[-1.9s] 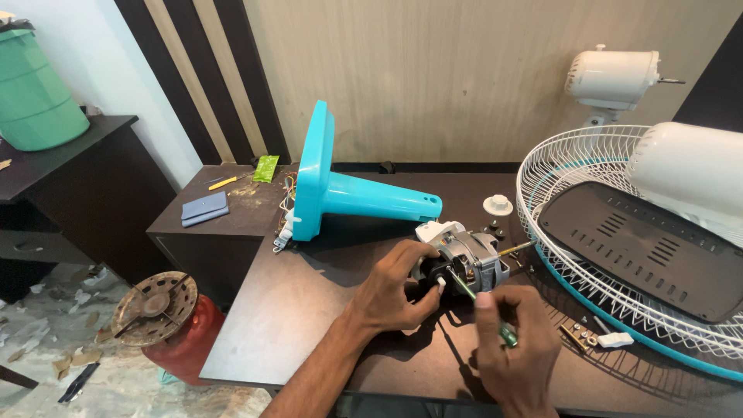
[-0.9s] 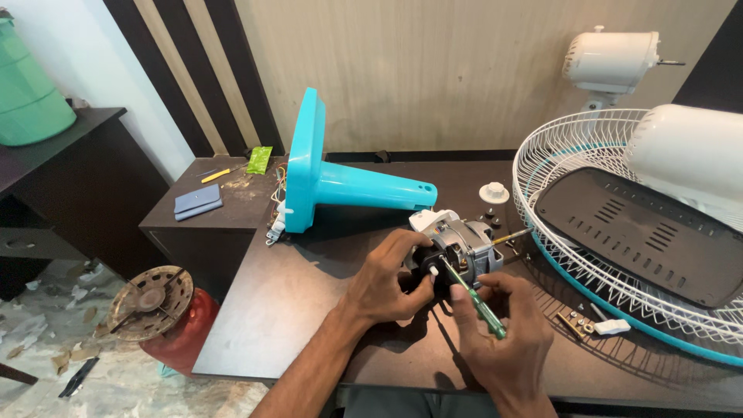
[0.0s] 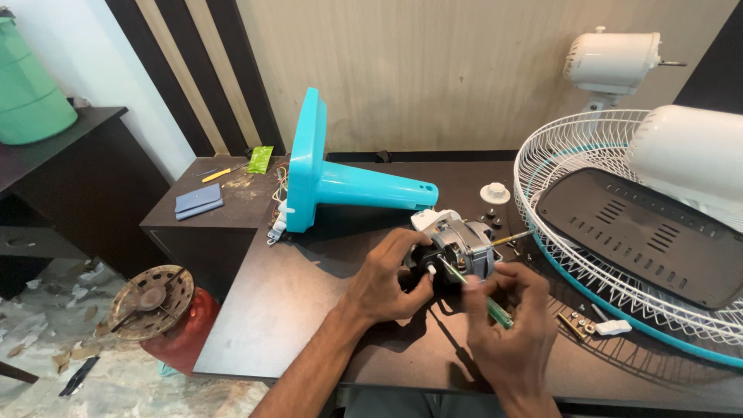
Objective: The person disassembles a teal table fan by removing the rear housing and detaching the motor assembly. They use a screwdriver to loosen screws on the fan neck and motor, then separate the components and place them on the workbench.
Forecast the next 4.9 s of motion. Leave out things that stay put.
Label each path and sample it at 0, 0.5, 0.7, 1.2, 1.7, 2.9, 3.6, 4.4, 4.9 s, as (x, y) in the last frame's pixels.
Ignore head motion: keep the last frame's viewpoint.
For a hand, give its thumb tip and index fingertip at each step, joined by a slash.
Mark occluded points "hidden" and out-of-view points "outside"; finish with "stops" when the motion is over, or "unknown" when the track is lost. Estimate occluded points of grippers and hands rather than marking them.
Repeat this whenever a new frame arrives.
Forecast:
right hand: (465, 286)/(497, 269) (461, 294)/(493, 277) (464, 292)/(497, 273) (465, 294)/(495, 284) (476, 290)/(496, 280) (462, 297)/(479, 287) (455, 300)/(472, 286) stops

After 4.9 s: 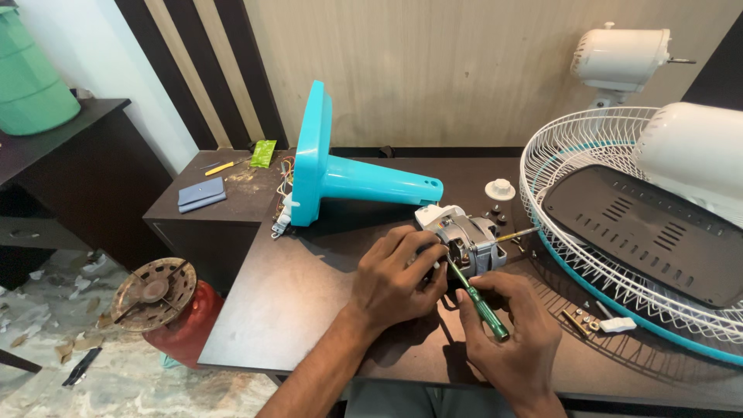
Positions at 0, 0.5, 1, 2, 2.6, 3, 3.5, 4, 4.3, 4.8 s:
right hand: (461, 296)/(478, 282) (463, 297)/(482, 282) (465, 296)/(484, 282) (465, 293)/(484, 279) (464, 293)/(481, 276) (462, 292)/(481, 276) (460, 292)/(491, 271) (458, 297)/(477, 281) (471, 284)/(498, 273) (461, 296)/(480, 295)

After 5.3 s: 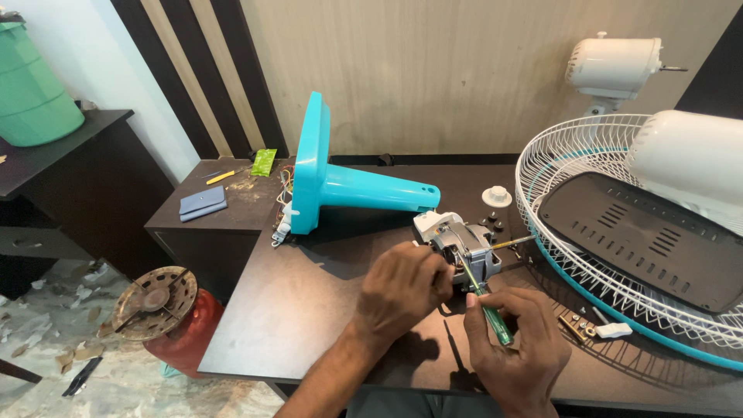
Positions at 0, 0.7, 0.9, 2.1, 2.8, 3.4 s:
green-handled screwdriver: (483, 300) (476, 300) (474, 300) (455, 325) stops
left hand: (452, 267)/(434, 260) (324, 288)/(327, 270) (312, 292)/(312, 268) (421, 280)/(428, 239) (425, 274)/(427, 246) (425, 273)/(427, 246)
right hand: (469, 299)/(489, 301) (463, 299)/(479, 300) (463, 301)/(479, 301) (446, 324)/(464, 331) stops

